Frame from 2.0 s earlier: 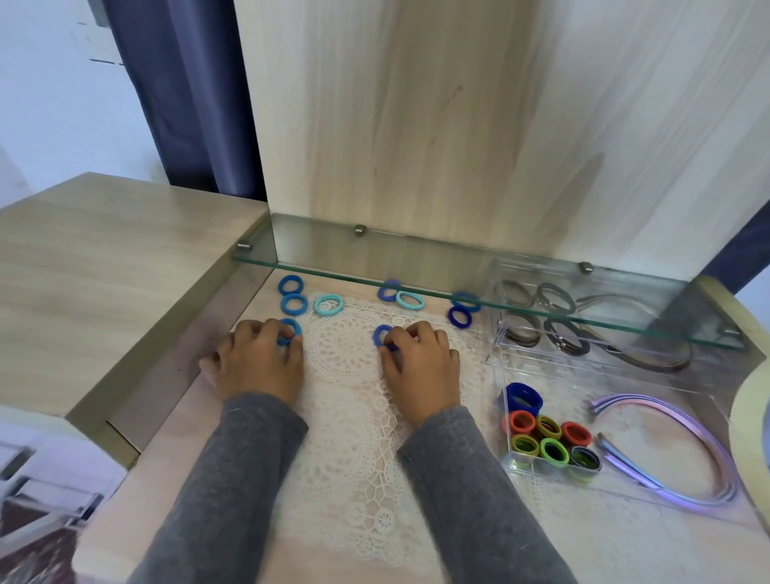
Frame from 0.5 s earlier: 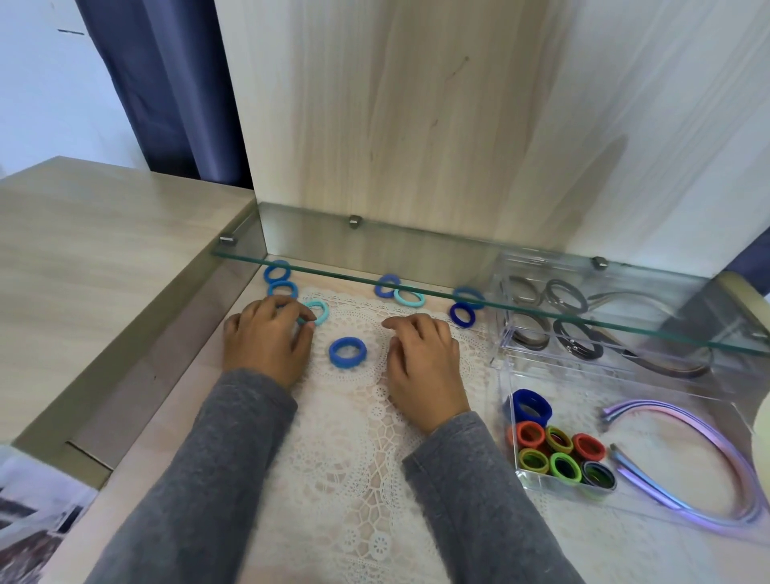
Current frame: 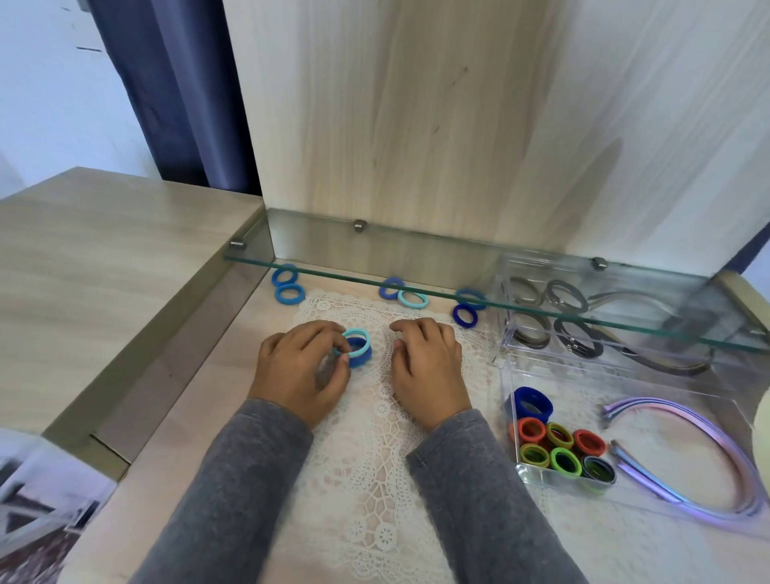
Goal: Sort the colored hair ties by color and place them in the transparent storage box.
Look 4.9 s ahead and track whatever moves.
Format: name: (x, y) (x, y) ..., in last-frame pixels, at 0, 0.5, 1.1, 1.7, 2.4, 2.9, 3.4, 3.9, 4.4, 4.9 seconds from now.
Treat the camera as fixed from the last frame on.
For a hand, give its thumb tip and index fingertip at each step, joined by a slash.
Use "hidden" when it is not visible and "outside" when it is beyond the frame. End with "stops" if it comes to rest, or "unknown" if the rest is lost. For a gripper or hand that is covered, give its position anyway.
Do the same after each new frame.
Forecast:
blue hair tie: (355, 355) (355, 355) (352, 356) (377, 367) (405, 398) (512, 397) (592, 410) hidden hidden hidden
periwinkle hair tie: (355, 349) (355, 349) (352, 351) (377, 363) (405, 392) (513, 390) (593, 404) hidden hidden hidden
turquoise hair tie: (354, 342) (354, 346) (353, 347) (378, 359) (407, 386) (514, 383) (593, 397) (583, 412) stops
left hand: (341, 362)/(344, 355) (338, 355)/(344, 331) (314, 345)/(325, 310) (338, 350)/(331, 311) (377, 383)/(399, 346) (477, 384)/(511, 353) (541, 382)/(572, 349) (525, 395)/(549, 367) (523, 393)/(544, 369) (524, 392)/(545, 372)
right hand: (399, 341)/(392, 322) (400, 340)/(391, 318) (386, 359)/(352, 337) (396, 369)/(378, 348) (411, 396)/(402, 373) (520, 389)/(505, 369) (599, 412)/(585, 390) (595, 418)/(567, 399) (588, 411)/(557, 396) (598, 408)/(561, 399)

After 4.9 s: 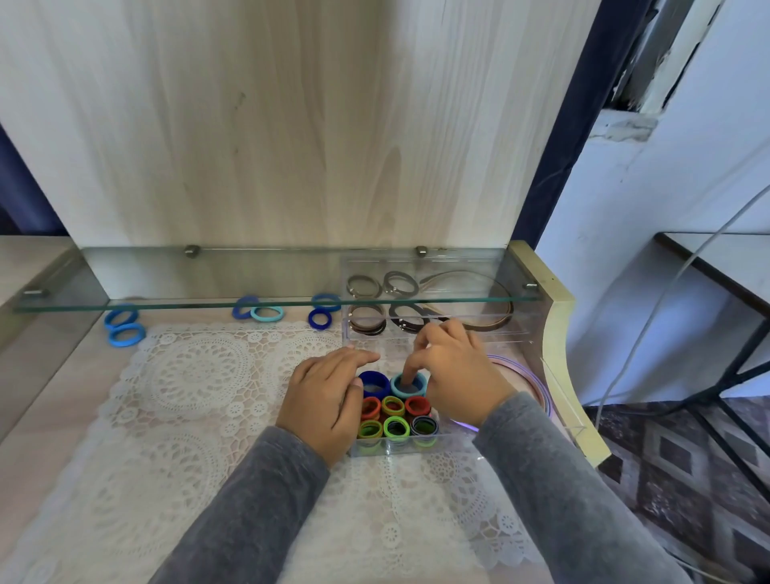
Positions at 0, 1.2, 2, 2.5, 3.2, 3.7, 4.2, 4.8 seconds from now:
blue hair tie: (126, 335) (126, 335) (126, 335) (126, 335) (126, 335) (128, 336) (188, 357) (220, 369)
navy hair tie: (319, 318) (319, 318) (319, 318) (319, 318) (319, 318) (319, 318) (302, 332) (226, 357)
left hand: (354, 376)/(376, 353) (351, 377)/(371, 354) (339, 388)/(357, 365) (271, 384)/(280, 348) (156, 366)/(126, 344) (121, 352)/(114, 340) (185, 366)/(185, 363) (157, 350)/(158, 339)
right hand: (422, 373)/(395, 373) (432, 394)/(432, 390) (440, 395)/(428, 402) (408, 374)/(388, 370) (254, 363)/(283, 321) (282, 340)/(320, 313) (299, 344)/(304, 326) (240, 360)/(229, 360)

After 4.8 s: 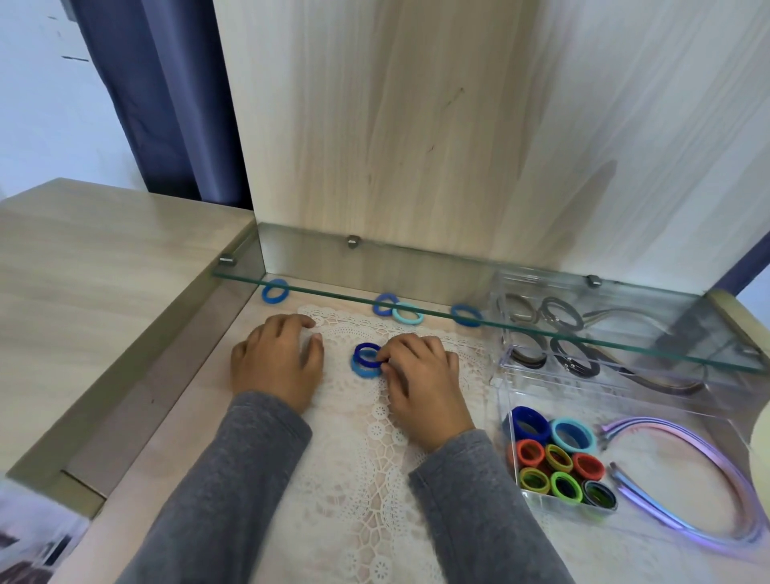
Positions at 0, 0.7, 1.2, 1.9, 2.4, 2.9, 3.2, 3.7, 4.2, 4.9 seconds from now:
blue hair tie: (367, 366) (367, 366) (367, 366) (367, 366) (364, 366) (391, 393) (396, 408) (414, 421) (518, 397) (531, 383)
navy hair tie: (369, 354) (365, 360) (365, 360) (365, 360) (364, 360) (390, 385) (395, 400) (414, 413) (517, 389) (529, 387)
turquoise hair tie: (408, 314) (406, 314) (400, 332) (363, 355) (364, 356) (391, 380) (398, 397) (419, 409) (527, 386) (537, 395)
left hand: (311, 334)/(310, 322) (330, 344)/(326, 307) (330, 343)/(327, 308) (329, 345)/(326, 311) (327, 344)/(326, 312) (325, 348)/(331, 324) (346, 382)/(364, 364) (385, 427)/(415, 388) (491, 396)/(515, 366) (493, 412)/(522, 386)
right hand: (388, 363)/(377, 360) (424, 335)/(422, 312) (410, 341)/(408, 336) (371, 369)/(370, 360) (363, 371)/(367, 353) (397, 394)/(390, 366) (404, 406)/(392, 384) (436, 410)/(418, 401) (544, 386)/(519, 380) (588, 435)/(557, 403)

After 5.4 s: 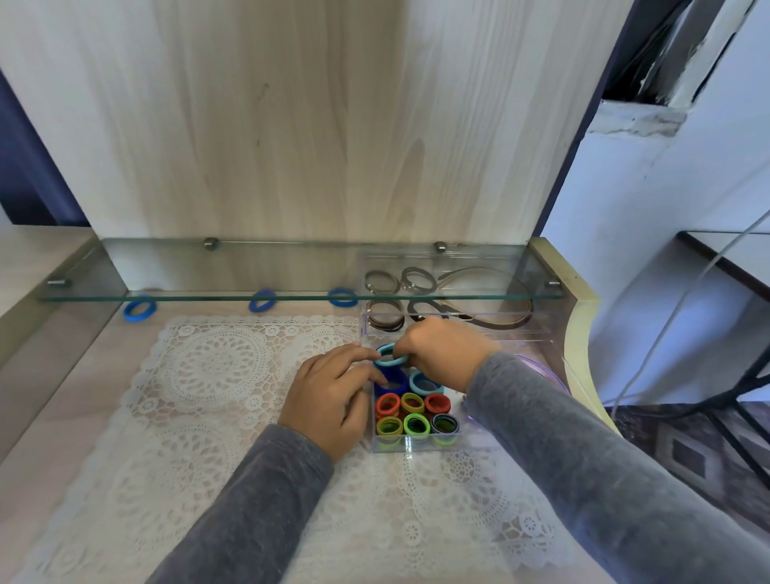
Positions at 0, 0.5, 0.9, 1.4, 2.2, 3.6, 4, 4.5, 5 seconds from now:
left hand: (358, 385)/(379, 383) (359, 386)/(381, 382) (359, 388)/(379, 381) (349, 385)/(363, 367) (350, 391)/(362, 379) (363, 378)/(376, 357) (358, 374)/(373, 355) (356, 380)/(370, 358) (351, 380)/(366, 355)
right hand: (412, 359)/(396, 354) (416, 357)/(388, 347) (395, 354)/(374, 347) (425, 333)/(416, 332) (410, 353)/(401, 328) (413, 350)/(401, 347) (417, 351)/(410, 348) (416, 356)/(409, 350) (384, 340)/(380, 330)

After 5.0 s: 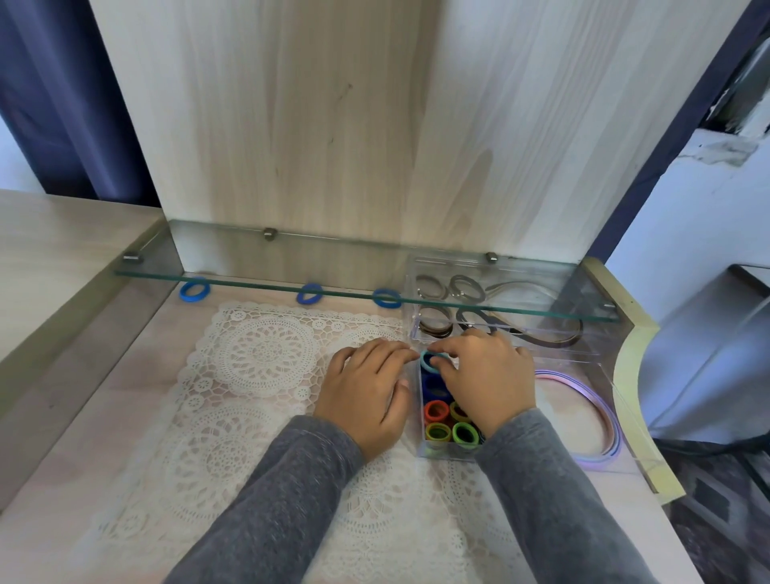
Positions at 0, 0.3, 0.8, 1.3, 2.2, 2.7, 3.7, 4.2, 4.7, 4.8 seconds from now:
blue hair tie: (195, 290) (195, 290) (195, 290) (195, 290) (239, 302) (286, 347) stops
dark blue hair tie: (387, 299) (387, 299) (387, 299) (387, 299) (348, 313) (336, 321) (284, 344) stops
periwinkle hair tie: (309, 294) (309, 294) (309, 294) (309, 294) (309, 294) (309, 294) (309, 294) (327, 312) (332, 330) (332, 336)
left hand: (401, 382)/(414, 358) (392, 375)/(407, 355) (302, 346)/(299, 317) (229, 324)/(199, 302) (230, 316)/(231, 311) (273, 360)/(278, 352) (253, 339)/(256, 310) (252, 336)/(239, 301) stops
right hand: (435, 346)/(430, 335) (428, 347)/(424, 340) (358, 336)/(358, 334) (337, 319)/(367, 301) (348, 319)/(351, 310) (346, 323)/(345, 318) (330, 316)/(313, 286) (318, 307)/(325, 307) (337, 337)/(338, 328) (342, 340)/(339, 332)

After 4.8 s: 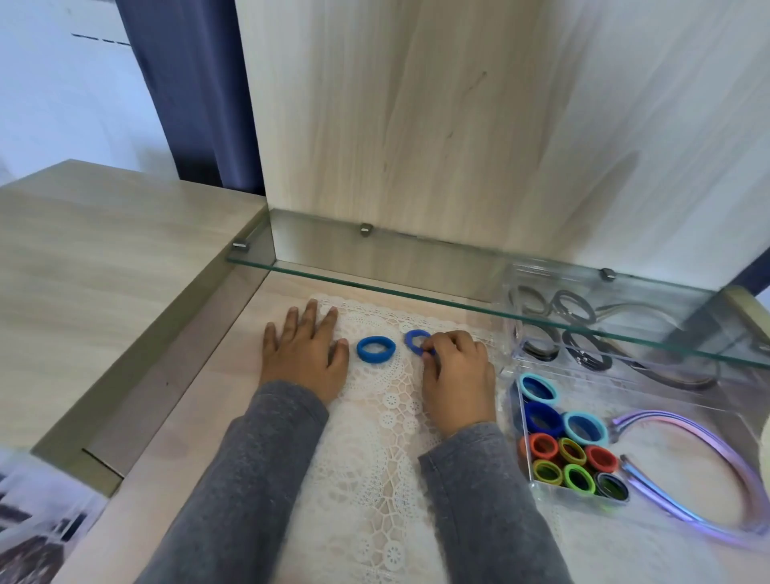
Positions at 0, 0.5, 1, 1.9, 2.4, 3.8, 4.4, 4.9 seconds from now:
blue hair tie: (375, 353) (375, 353) (374, 352) (395, 395) (425, 425) hidden hidden hidden
dark blue hair tie: (375, 347) (375, 347) (374, 348) (395, 389) (426, 417) (581, 405) (582, 405) hidden
periwinkle hair tie: (419, 342) (376, 338) (375, 343) (397, 382) (430, 411) (588, 402) (585, 400) (580, 399)
left hand: (340, 335)/(331, 299) (340, 337)/(332, 300) (340, 336)/(332, 300) (371, 402)/(386, 373) (414, 435)/(423, 400) (559, 421)/(572, 405) (544, 405)/(559, 390) (548, 409)/(555, 390)
right hand: (432, 349)/(428, 339) (396, 347)/(387, 344) (397, 363)/(379, 345) (414, 390)/(402, 374) (449, 403)/(432, 399) (608, 406)/(581, 387) (610, 403)/(590, 389) (625, 405)/(593, 389)

